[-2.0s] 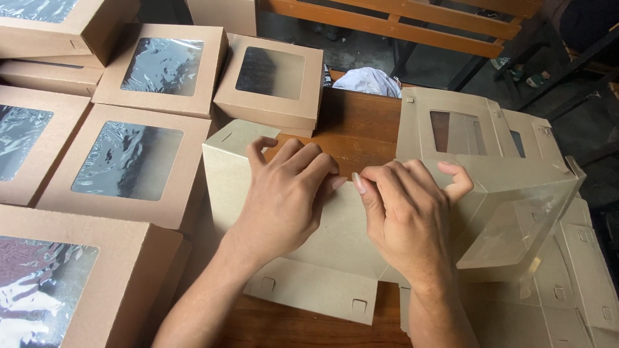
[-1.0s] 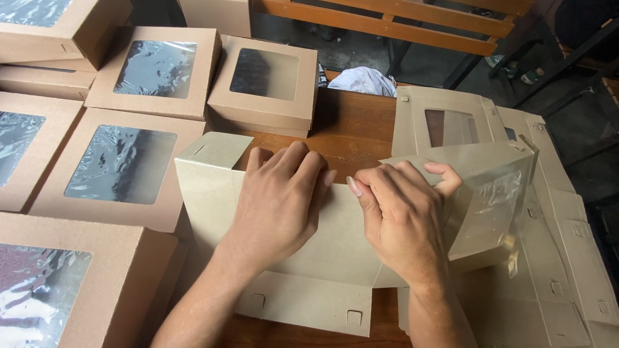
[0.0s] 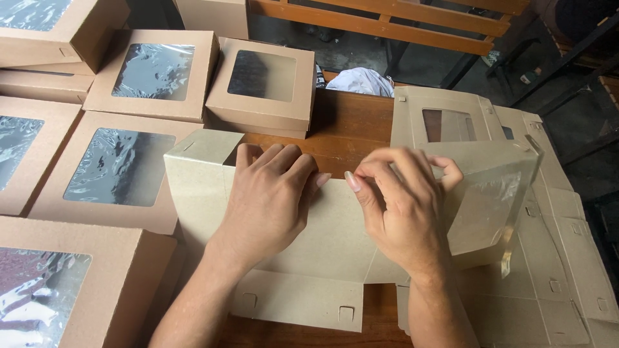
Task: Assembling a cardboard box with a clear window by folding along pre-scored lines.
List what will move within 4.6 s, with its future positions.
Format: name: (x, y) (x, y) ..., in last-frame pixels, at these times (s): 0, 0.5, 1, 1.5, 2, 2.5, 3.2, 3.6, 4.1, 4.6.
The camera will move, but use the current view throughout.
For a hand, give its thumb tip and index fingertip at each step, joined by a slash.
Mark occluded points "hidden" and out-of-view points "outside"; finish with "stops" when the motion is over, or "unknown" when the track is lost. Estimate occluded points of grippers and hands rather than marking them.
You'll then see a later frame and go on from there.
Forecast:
left hand: (324, 172)/(306, 180) (324, 173)/(304, 184) (314, 168)/(294, 181) (336, 180)/(328, 189) (340, 177)/(326, 185) (330, 177)/(324, 185) (335, 180)/(328, 186) (340, 177)/(319, 188) (342, 180)/(326, 185) (337, 172)/(319, 189)
right hand: (351, 173)/(360, 179) (365, 175)/(369, 181) (369, 172)/(375, 178) (358, 175)/(361, 187) (360, 180)/(360, 187) (355, 186)/(358, 186) (363, 180)/(363, 187) (365, 180)/(367, 185) (372, 174)/(375, 189) (365, 171)/(366, 193)

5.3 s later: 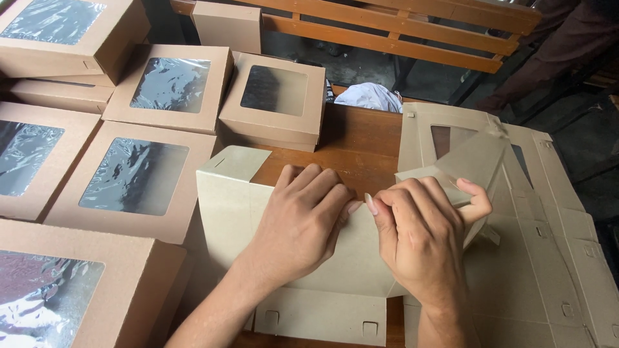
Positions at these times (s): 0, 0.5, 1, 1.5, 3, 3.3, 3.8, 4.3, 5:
unfolded cardboard box blank with clear window: (360, 246) (357, 240) (360, 235) (359, 230) (372, 226) (378, 222) (383, 219) (386, 213) (382, 217)
left hand: (355, 199)/(340, 207) (350, 197)/(320, 205) (337, 185)/(314, 190) (327, 177)/(302, 192) (305, 180)/(291, 187) (307, 174)/(293, 162) (288, 145)/(273, 171) (264, 136)/(262, 170) (285, 146)/(267, 180)
right hand: (379, 193)/(381, 214) (377, 187)/(377, 199) (383, 184)/(385, 202) (375, 185)/(375, 194) (403, 173)/(407, 188) (417, 171)/(424, 183) (435, 171)/(439, 184) (439, 170)/(442, 183) (431, 174)/(435, 186)

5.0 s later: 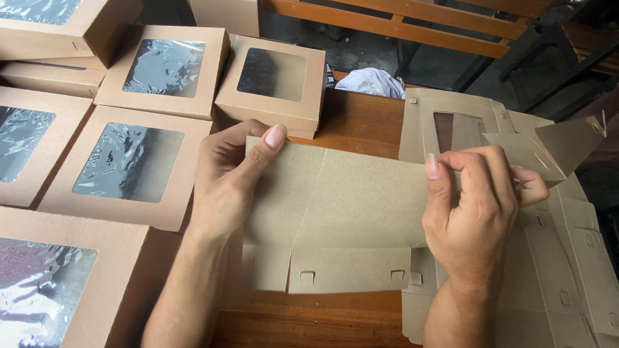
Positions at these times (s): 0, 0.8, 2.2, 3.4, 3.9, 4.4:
left hand: (281, 131)/(263, 166) (309, 173)/(301, 156) (305, 152)/(300, 155) (273, 126)/(268, 138) (260, 122)/(261, 133) (262, 120)/(262, 147)
right hand: (434, 160)/(438, 173) (419, 162)/(427, 178) (424, 164)/(429, 176) (432, 160)/(436, 175) stops

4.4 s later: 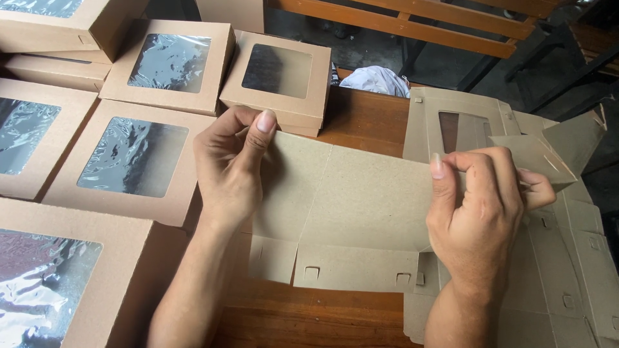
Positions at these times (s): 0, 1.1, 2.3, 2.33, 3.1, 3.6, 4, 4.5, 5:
unfolded cardboard box blank with clear window: (387, 203) (379, 214) (383, 210) (383, 210) (387, 203) (382, 201) (332, 223) (372, 231) (368, 235)
left hand: (270, 115)/(268, 142) (318, 159)/(311, 155) (304, 148)/(291, 156) (304, 146)/(293, 153) (270, 112)/(262, 152) (260, 109)/(252, 153) (280, 186)/(307, 194) (372, 235)/(364, 223) (367, 239)/(359, 220)
right hand: (439, 159)/(443, 172) (429, 163)/(434, 174) (435, 162)/(441, 175) (436, 161)/(442, 175) (447, 154)/(449, 169) (420, 163)/(422, 172) (345, 225)/(353, 194) (380, 222)/(376, 236) (384, 223)/(380, 228)

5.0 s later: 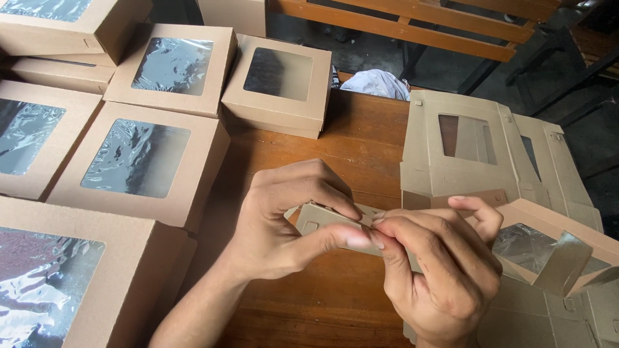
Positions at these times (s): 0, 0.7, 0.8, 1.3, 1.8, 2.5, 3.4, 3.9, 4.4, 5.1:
unfolded cardboard box blank with clear window: (368, 237) (364, 244) (366, 249) (358, 244) (361, 241) (361, 238) (358, 238) (361, 252) (360, 250) (358, 247)
left hand: (367, 240)/(359, 222) (368, 230)/(359, 222) (369, 241)/(363, 220) (364, 226)/(348, 214) (349, 211)/(344, 211) (343, 202)/(334, 206) (342, 202)/(333, 206) (368, 233)/(359, 229) (360, 230)/(345, 226) (353, 219)/(348, 217)
right hand: (384, 225)/(380, 230) (374, 224)/(380, 226) (380, 226)/(381, 233) (380, 223)/(380, 231) (386, 219)/(385, 230) (390, 218)/(388, 230) (380, 222)/(383, 226) (382, 229)/(380, 236) (380, 232)/(379, 237) (369, 225)/(380, 220)

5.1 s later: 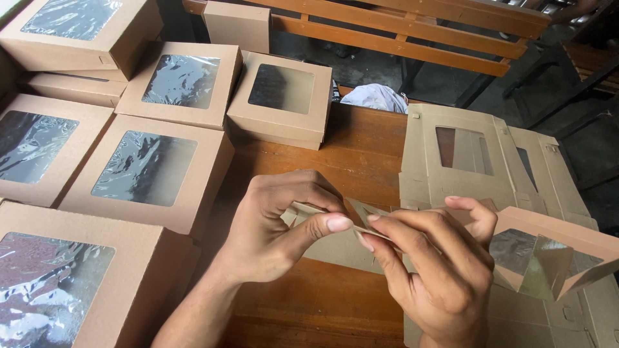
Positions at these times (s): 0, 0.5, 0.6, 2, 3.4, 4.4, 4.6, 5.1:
unfolded cardboard box blank with clear window: (356, 249) (361, 264) (359, 264) (364, 227) (368, 245) (366, 240) (361, 244) (357, 251)
left hand: (350, 222)/(346, 220) (354, 258)/(357, 242) (354, 250)/(354, 240) (315, 185)/(307, 182) (327, 181)/(298, 198) (322, 170)/(291, 188) (338, 191)/(305, 195) (352, 197)/(335, 207)
right hand: (366, 229)/(376, 224) (370, 236)/(371, 251) (366, 236)/(371, 250) (397, 213)/(405, 225) (399, 198)/(404, 216) (403, 192)/(408, 207) (382, 197)/(393, 208) (378, 201)/(377, 215)

